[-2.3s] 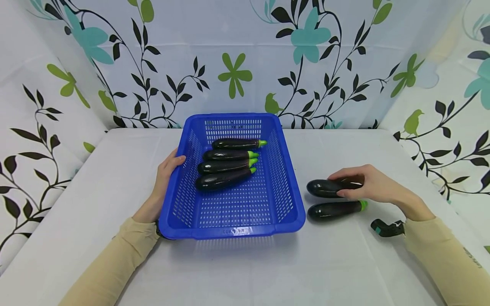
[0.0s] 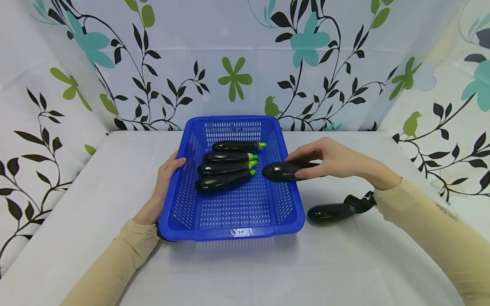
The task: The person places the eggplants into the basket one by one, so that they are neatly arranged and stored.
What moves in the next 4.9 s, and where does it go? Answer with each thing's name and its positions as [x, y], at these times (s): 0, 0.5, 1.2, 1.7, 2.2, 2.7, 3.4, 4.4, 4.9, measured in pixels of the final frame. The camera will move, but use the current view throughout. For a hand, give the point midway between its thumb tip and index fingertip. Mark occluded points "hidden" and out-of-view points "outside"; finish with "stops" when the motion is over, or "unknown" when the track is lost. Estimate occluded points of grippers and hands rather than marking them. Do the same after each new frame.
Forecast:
dark eggplant with green stem: [291, 172] [272, 165] [229, 165] [221, 179] [219, 187] [220, 195] [227, 200] stops
right hand: [288, 170] [268, 162] [223, 162] [211, 175] [209, 187] [209, 192] [217, 198] [219, 193] [216, 188]

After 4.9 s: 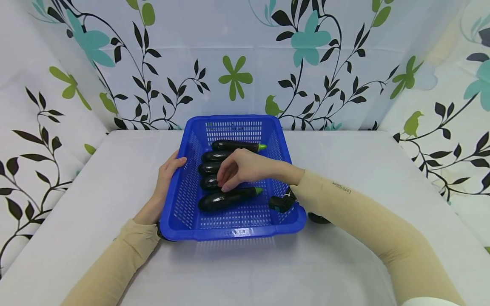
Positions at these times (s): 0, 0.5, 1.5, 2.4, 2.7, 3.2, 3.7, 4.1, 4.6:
dark eggplant with green stem: [320, 219] [320, 219] [320, 219] [320, 219] [320, 219] [320, 219] [320, 219] [342, 205] [339, 205]
right hand: [217, 187] [219, 176] [266, 172] [311, 192] [319, 197] [329, 200] [331, 203] [329, 206] [325, 208]

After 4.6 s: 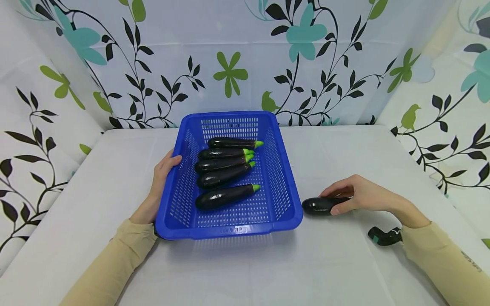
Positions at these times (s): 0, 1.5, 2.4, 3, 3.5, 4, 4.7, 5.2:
dark eggplant with green stem: [330, 205] [333, 200] [327, 179] [294, 175] [255, 169] [223, 173] [218, 197] [221, 207]
right hand: [322, 204] [327, 199] [323, 178] [289, 175] [250, 169] [216, 173] [207, 196] [208, 207]

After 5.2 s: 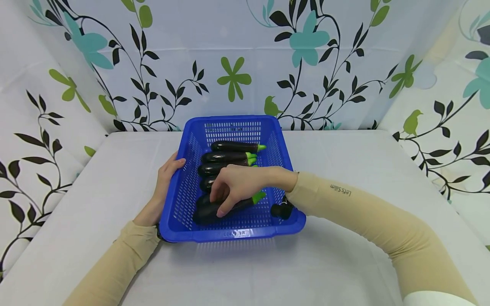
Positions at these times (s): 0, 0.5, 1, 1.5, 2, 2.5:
dark eggplant with green stem: [224, 209] [227, 216] stops
right hand: [211, 208] [214, 217] [215, 217] [212, 210] [226, 186] [267, 168]

